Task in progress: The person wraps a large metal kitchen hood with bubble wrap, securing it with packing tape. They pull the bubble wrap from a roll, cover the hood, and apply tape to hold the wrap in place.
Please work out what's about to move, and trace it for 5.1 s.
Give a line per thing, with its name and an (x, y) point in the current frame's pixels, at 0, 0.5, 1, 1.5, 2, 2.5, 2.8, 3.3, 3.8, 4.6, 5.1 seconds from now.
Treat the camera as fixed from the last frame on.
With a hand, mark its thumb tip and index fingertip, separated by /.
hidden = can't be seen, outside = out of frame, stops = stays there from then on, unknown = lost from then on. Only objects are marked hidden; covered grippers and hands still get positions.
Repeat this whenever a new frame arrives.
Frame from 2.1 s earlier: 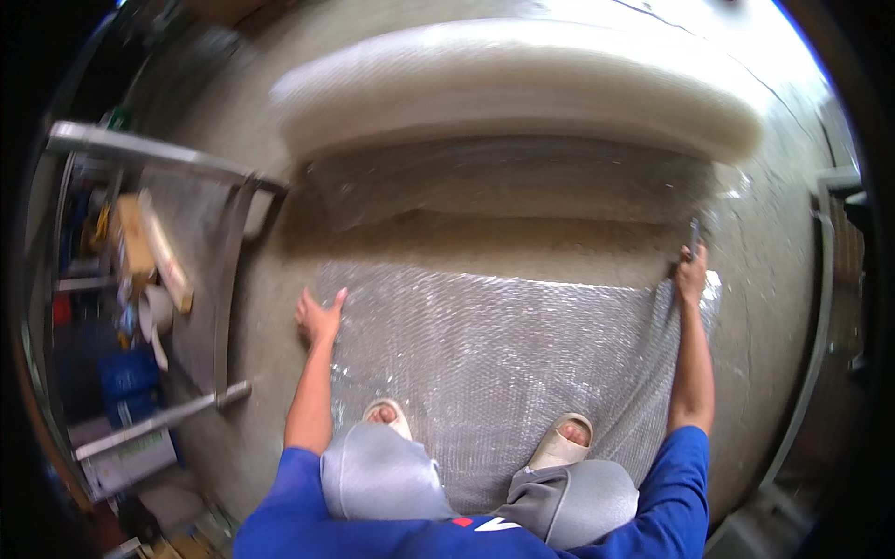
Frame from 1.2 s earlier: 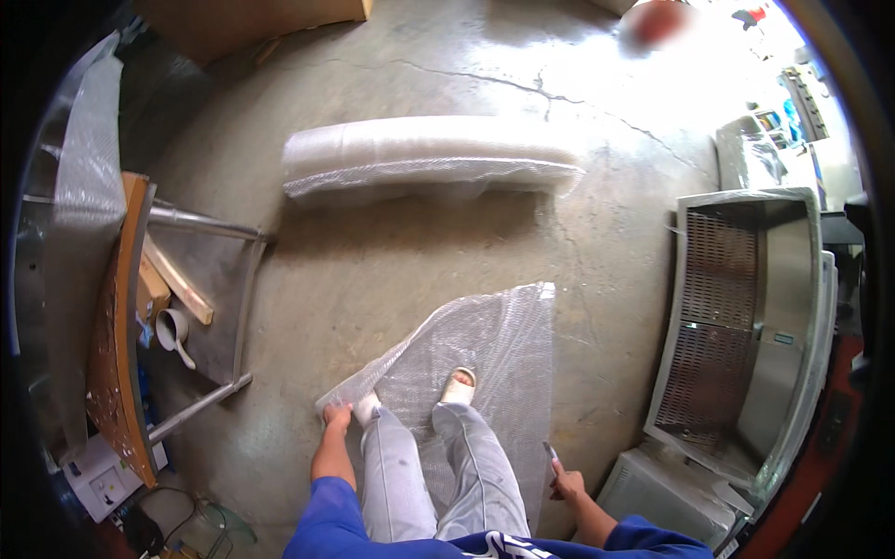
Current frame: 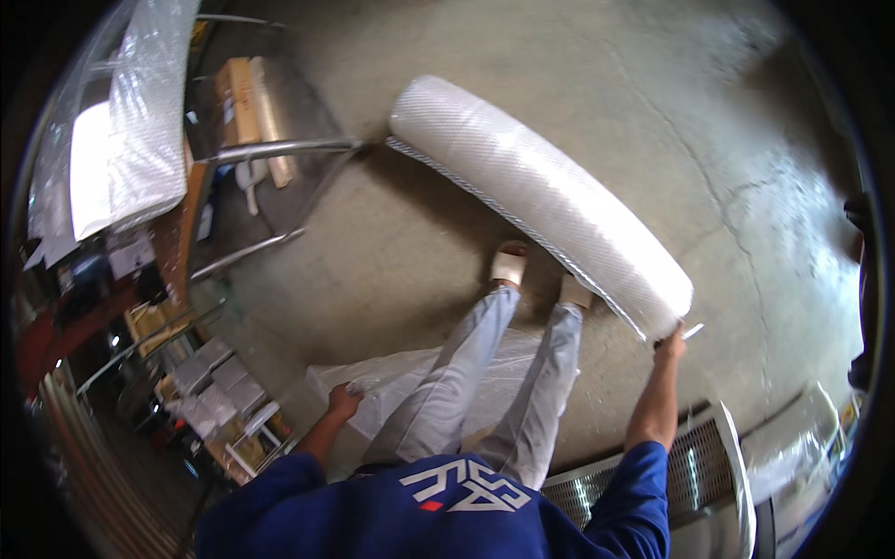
cut bubble wrap sheet: (413, 384) (418, 398) (334, 412) (317, 414) (315, 421) (291, 412) (253, 414) (247, 407) (231, 377) (235, 349) (208, 339)
bubble wrap roll: (545, 203) (541, 197) (644, 107) (423, 97) (116, 268) stops
green utility knife: (685, 334) (685, 322) (838, 281) (740, 336) hidden (169, 250) (184, 234) (165, 256) stops
bubble wrap sheet: (126, 126) (126, 126) (126, 126) (126, 126) (126, 126) (126, 126) (126, 126) (126, 126) (64, 169) (60, 144) hidden
left hand: (363, 396)/(351, 388) (396, 421)/(384, 415) (371, 416)/(371, 410) (319, 400)/(322, 395) (264, 397)/(264, 394) (237, 443)/(237, 444) (200, 442)/(204, 443) (187, 409)/(186, 408) (177, 370)/(175, 373) (179, 362)/(179, 365) (152, 341)/(161, 349)
right hand: (680, 317)/(670, 328) (676, 302)/(669, 315) (816, 277)/(833, 251) outside/(740, 442) unknown

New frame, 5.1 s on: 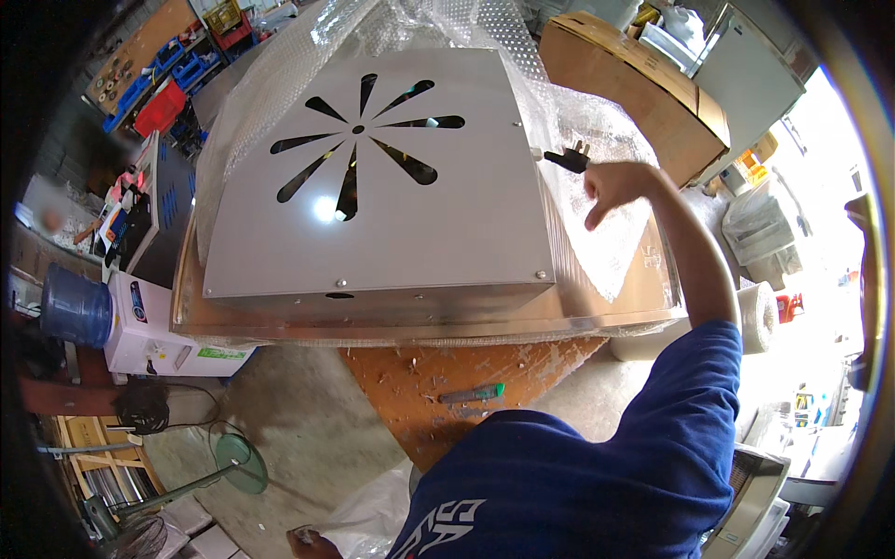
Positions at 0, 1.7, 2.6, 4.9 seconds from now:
cut bubble wrap sheet: (371, 517) (391, 532) outside (574, 478)
bubble wrap sheet: (538, 98) (429, 32) outside outside
left hand: (303, 525)/(305, 537) (365, 549)/(369, 553) (305, 531)/(250, 527) (383, 540)/(373, 534)
right hand: (585, 222)/(570, 157) (284, 18)/outside (334, 550)/(302, 512) (856, 334)/(855, 318)

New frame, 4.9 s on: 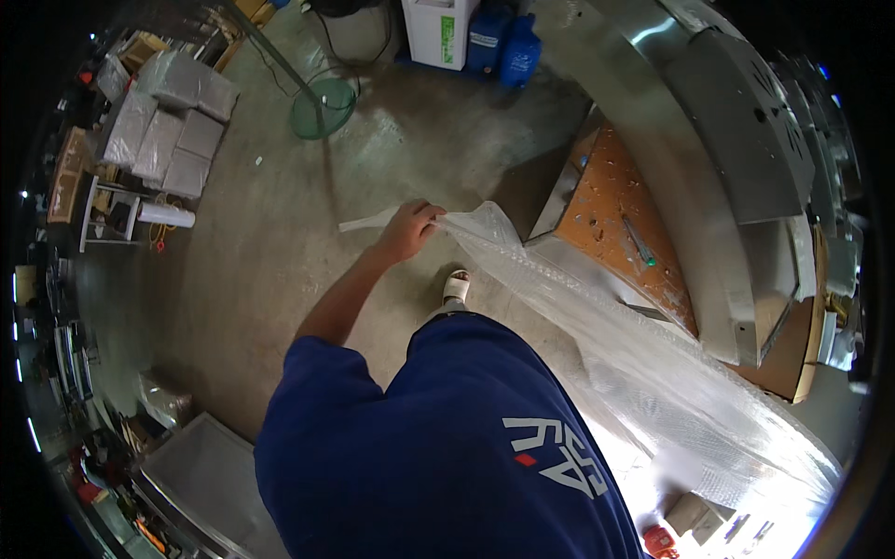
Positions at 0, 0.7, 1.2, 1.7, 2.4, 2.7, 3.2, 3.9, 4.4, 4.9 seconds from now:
cut bubble wrap sheet: (643, 356) (671, 330) (600, 298) (704, 154) (724, 118) (703, 157) (680, 128) (666, 112) (666, 112) (673, 125)
left hand: (433, 226)/(439, 211) (422, 217)/(421, 208) (396, 108)/(387, 88) unknown

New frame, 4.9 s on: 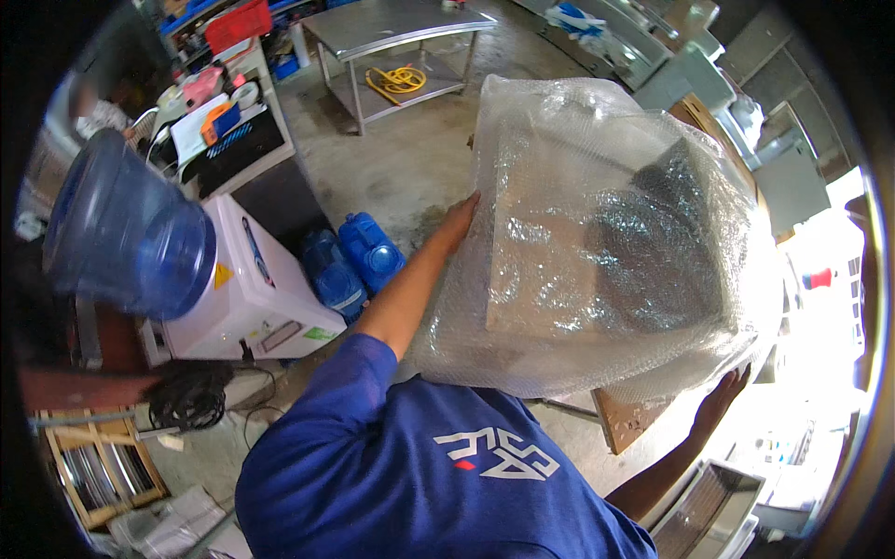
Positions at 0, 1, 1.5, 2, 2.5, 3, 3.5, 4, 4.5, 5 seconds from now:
cut bubble wrap sheet: (601, 245) (575, 255) (615, 256) (656, 265) (656, 265) (656, 265) (656, 265) (645, 277) (660, 282) (668, 262)
left hand: (481, 195)/(477, 203) (464, 212)/(464, 211) (542, 207)/(532, 179) (764, 316)/(761, 285) (745, 256)/(729, 215) (738, 251)/(727, 215) (738, 267)/(731, 233) (742, 273)/(738, 243) (742, 272)/(734, 243) (751, 256)/(733, 228)
right hand: (733, 375)/(749, 365) (488, 500)/(482, 504) (564, 502)/(560, 502) (674, 459)/(671, 456) (707, 442)/(700, 440) (755, 334)/(754, 328) (726, 343)/(716, 345) (715, 342)/(707, 340) (719, 359)/(714, 350) (735, 347)/(722, 340)

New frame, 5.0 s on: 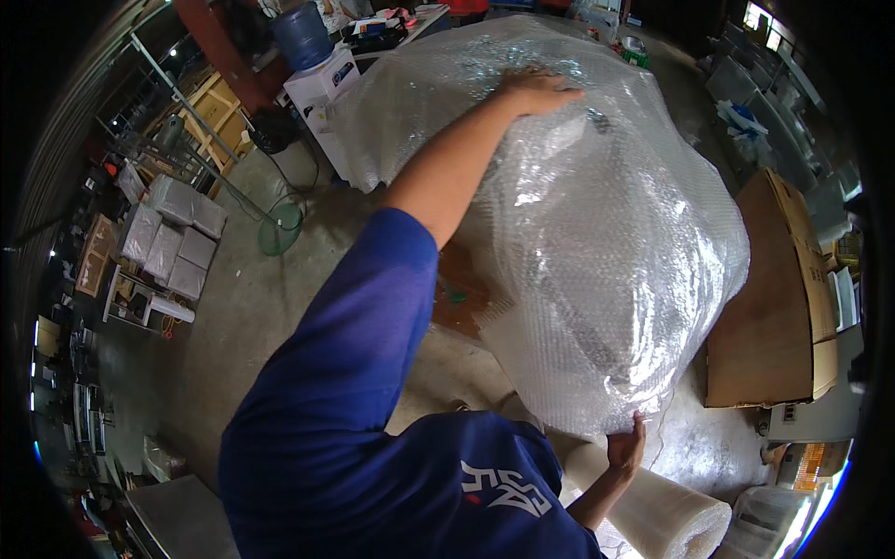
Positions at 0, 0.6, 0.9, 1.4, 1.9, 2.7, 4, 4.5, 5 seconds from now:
cut bubble wrap sheet: (587, 210) (555, 185) (552, 182) (552, 182) (552, 182) (545, 191) (533, 151) (516, 110) (531, 133)
left hand: (580, 99)/(556, 73) (529, 69)/(541, 62) (376, 61)/(388, 58) (346, 72)/(356, 73) (424, 32)/(437, 30) (532, 37)/(532, 47) (492, 12)/(492, 6) outside outside
right hand: (646, 420)/(638, 400) (681, 457)/(684, 451) (680, 445)/(686, 444) (585, 275)/(609, 281) (555, 104)/(581, 107) (666, 84)/(685, 104) (677, 85)/(685, 88) (727, 28)/(735, 26) (734, 46)/(737, 46)

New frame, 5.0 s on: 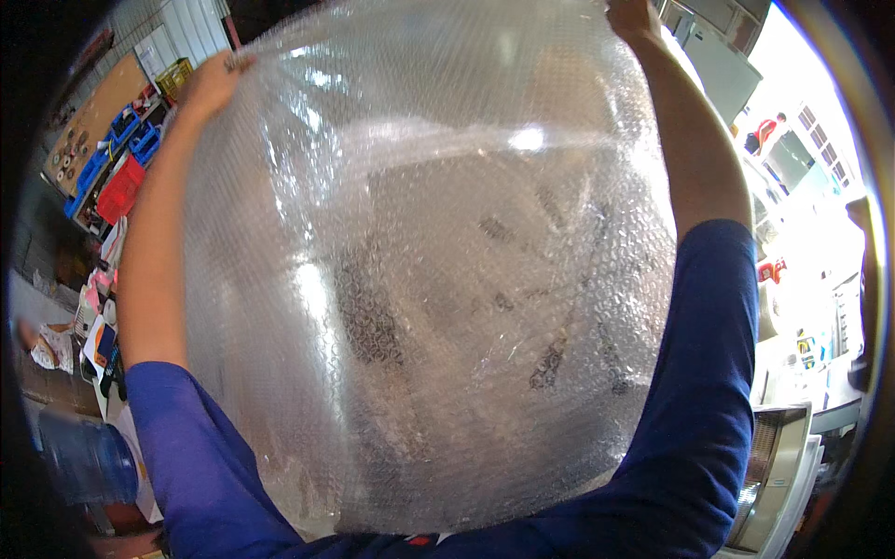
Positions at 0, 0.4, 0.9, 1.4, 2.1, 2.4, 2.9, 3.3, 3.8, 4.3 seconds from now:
cut bubble wrap sheet: (427, 279) (430, 301) (470, 295) (439, 303) stops
left hand: (232, 71)/(215, 61) (277, 162)/(258, 162) (274, 137)/(257, 128) (576, 219)/(571, 166) (476, 520)/(475, 497) (401, 489)/(400, 468) (412, 520)/(431, 514) (422, 535)/(430, 523) (391, 539)/(396, 534) outside
right hand: (596, 11)/(594, 8) (529, 91)/(528, 72) (693, 239)/(700, 188) (633, 394)/(628, 379) (630, 384)/(627, 374) (620, 424)/(598, 412) (604, 476)/(583, 468) (585, 453)/(564, 455) outside (122, 420)/(122, 426)

